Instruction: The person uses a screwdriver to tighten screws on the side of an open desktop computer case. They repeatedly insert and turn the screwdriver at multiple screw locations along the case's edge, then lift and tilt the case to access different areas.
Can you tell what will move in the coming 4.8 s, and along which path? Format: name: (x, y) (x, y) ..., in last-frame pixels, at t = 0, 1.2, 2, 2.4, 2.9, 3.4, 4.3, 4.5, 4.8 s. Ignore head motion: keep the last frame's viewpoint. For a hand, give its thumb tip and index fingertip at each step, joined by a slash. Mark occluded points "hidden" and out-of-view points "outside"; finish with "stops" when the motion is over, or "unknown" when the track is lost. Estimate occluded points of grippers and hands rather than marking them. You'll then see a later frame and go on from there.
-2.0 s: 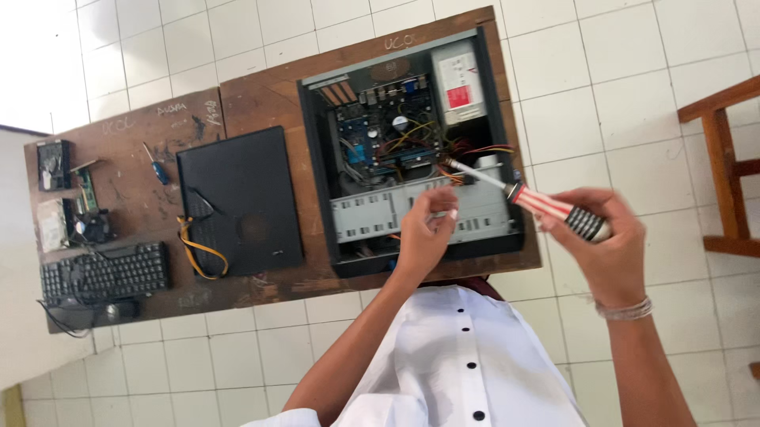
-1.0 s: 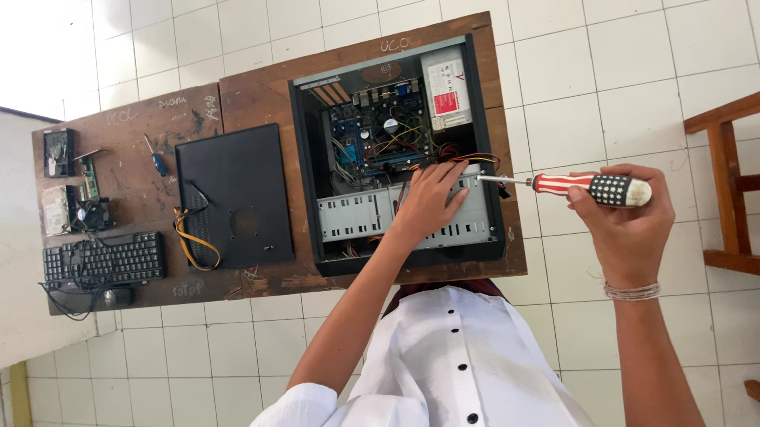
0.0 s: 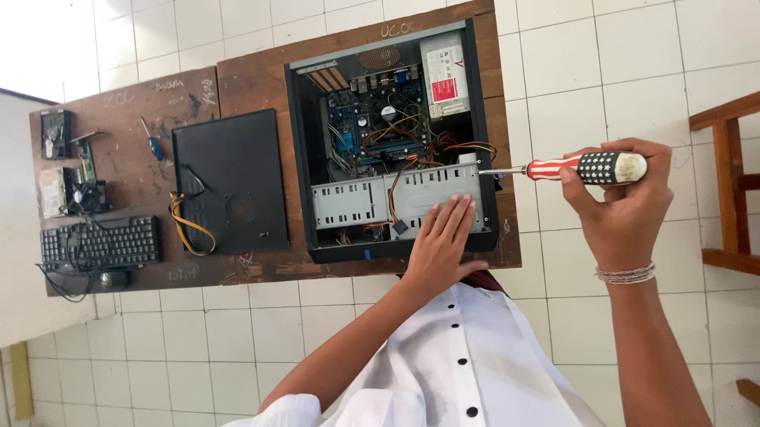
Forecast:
screwdriver with stars-and-stripes handle: (568, 168) (545, 166) (554, 166) (547, 170) (532, 171) (522, 167) (489, 160) (492, 165) (491, 149)
left hand: (491, 264)/(474, 203) (479, 249)/(481, 211) (476, 189)/(470, 149) (470, 192)/(465, 151) (471, 191)/(465, 151) (473, 191)/(466, 151) (473, 190)/(469, 149) (473, 189)/(470, 149) (471, 184)/(470, 140)
right hand: (562, 166)/(613, 150) (532, 167)/(577, 146) (541, 166)/(590, 148) (534, 170)/(581, 150) (517, 176)/(554, 153) (508, 174)/(541, 147) (479, 183)/(484, 141) (482, 191)/(487, 150) (476, 166)/(490, 131)

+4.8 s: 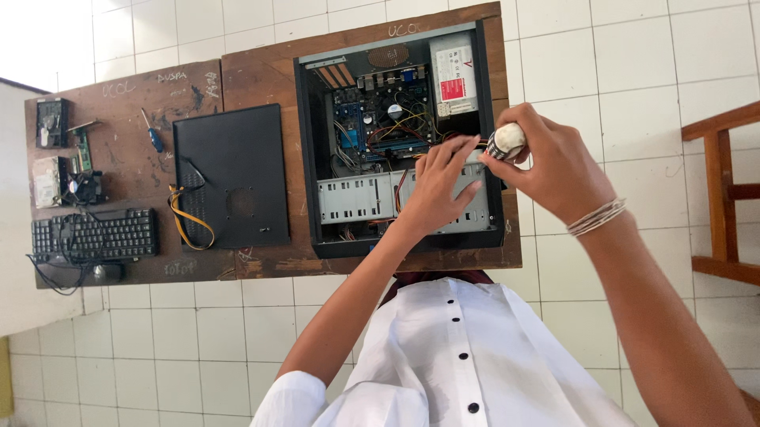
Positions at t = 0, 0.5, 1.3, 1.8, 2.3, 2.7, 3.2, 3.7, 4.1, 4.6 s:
screwdriver with stars-and-stripes handle: (502, 145) (501, 138) (488, 146) (507, 135) (506, 138) (495, 144) (486, 145) (505, 133) (496, 135) (482, 146)
left hand: (477, 182)/(478, 138) (490, 151)/(494, 120) (480, 147)/(492, 119) (498, 149)/(503, 118) (504, 170)/(495, 122) (484, 147)/(495, 119) (482, 157)/(491, 127) (468, 172)/(477, 163) stops
right hand: (487, 162)/(502, 128) (485, 159)/(512, 132) (474, 171)/(475, 109) (482, 150)/(525, 122) (493, 149)/(504, 113) (507, 158)/(490, 113) (480, 176)/(475, 113) (508, 143)/(515, 93) (498, 148)/(500, 99) (485, 160)/(477, 118)

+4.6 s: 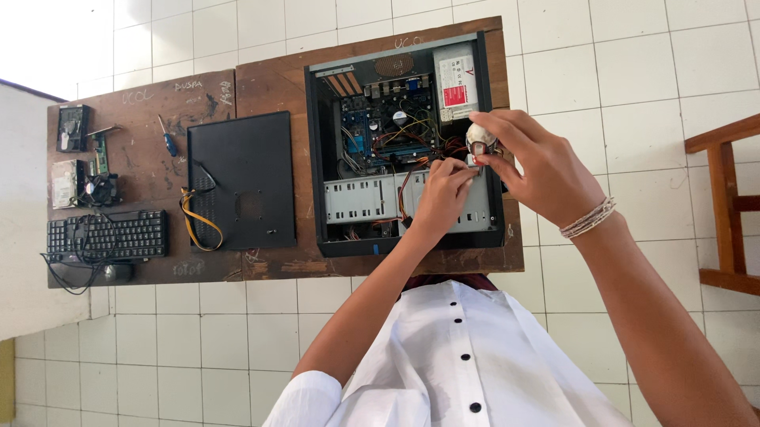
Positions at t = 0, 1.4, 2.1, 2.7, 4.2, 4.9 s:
screwdriver with stars-and-stripes handle: (479, 144) (491, 139) (496, 140) (497, 141) (506, 147) (506, 147)
left hand: (469, 179)/(475, 170) (490, 211)/(476, 152) (489, 208)/(478, 151) (490, 207)/(477, 150) (471, 176)/(476, 151) (471, 174)/(477, 151)
right hand: (482, 157)/(473, 116) (498, 153)/(492, 107) (503, 153)/(499, 108) (503, 153)/(501, 110) (505, 161)/(513, 121) (504, 161)/(513, 121)

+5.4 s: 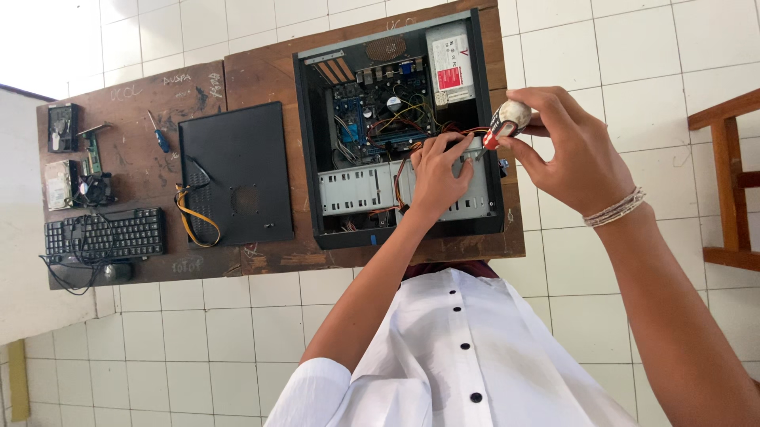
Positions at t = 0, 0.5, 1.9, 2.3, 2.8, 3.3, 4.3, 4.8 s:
screwdriver with stars-and-stripes handle: (502, 128) (497, 132) (486, 140) (492, 134) (497, 135) (499, 138) (498, 132) (494, 133)
right hand: (503, 142)/(509, 99) (495, 146)/(505, 105) (484, 147)/(465, 121) (496, 142)/(487, 87) (489, 141)/(466, 130) (488, 146)/(488, 120) (478, 126)/(497, 111) (467, 137)/(480, 118)

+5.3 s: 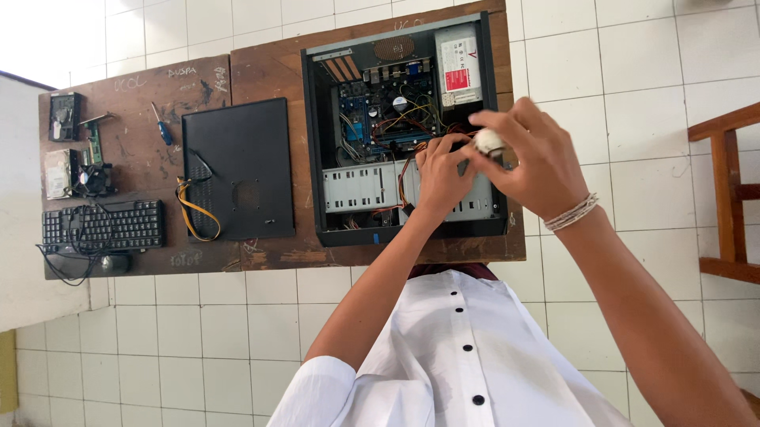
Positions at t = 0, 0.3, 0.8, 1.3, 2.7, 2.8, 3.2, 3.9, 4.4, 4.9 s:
screwdriver with stars-and-stripes handle: (487, 144) (507, 134) (507, 134) (507, 132) (507, 129) (500, 122) (507, 125) (494, 128) (506, 118) (502, 119)
left hand: (476, 157)/(480, 150) (476, 157)/(480, 138) (476, 159)/(480, 140) (478, 157)/(480, 137) (475, 161)/(480, 139) (475, 160)/(481, 139) (472, 164)/(475, 137) (499, 142)/(491, 109) (488, 130)/(507, 105) (495, 139)/(503, 109)
right hand: (468, 154)/(475, 119) (497, 118)/(494, 107) (489, 126)/(503, 113) (486, 120)/(502, 110) (488, 115)/(510, 112) (498, 119)/(498, 91) (477, 108)/(507, 105) (514, 138)/(488, 96) (508, 140)/(502, 84) (485, 134)/(518, 100)

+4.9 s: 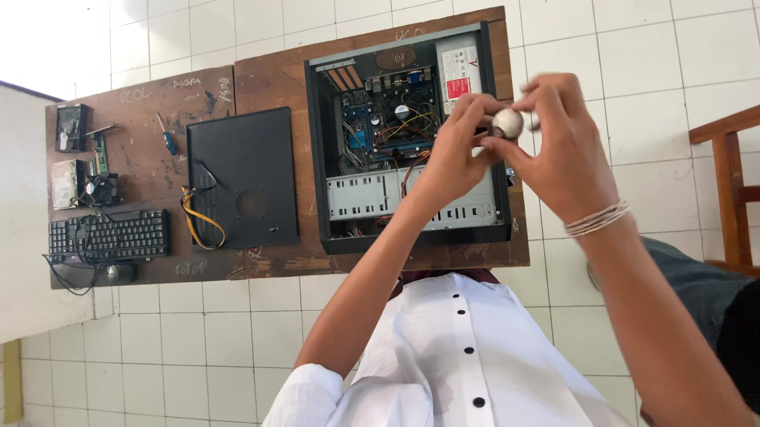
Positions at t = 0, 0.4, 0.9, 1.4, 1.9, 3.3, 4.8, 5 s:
left hand: (497, 146)/(504, 116) (514, 163)/(511, 110) (501, 141)/(509, 112) (488, 147)/(504, 113) (506, 141)/(493, 116) (513, 170)/(502, 121) (481, 154)/(497, 122) (506, 151)/(506, 124)
right hand: (487, 142)/(519, 108) (492, 135)/(525, 113) (512, 145)/(509, 106) (507, 157)/(486, 119) (507, 140)/(500, 95) (493, 145)/(521, 116) (508, 150)/(495, 117) (491, 153)/(512, 113)

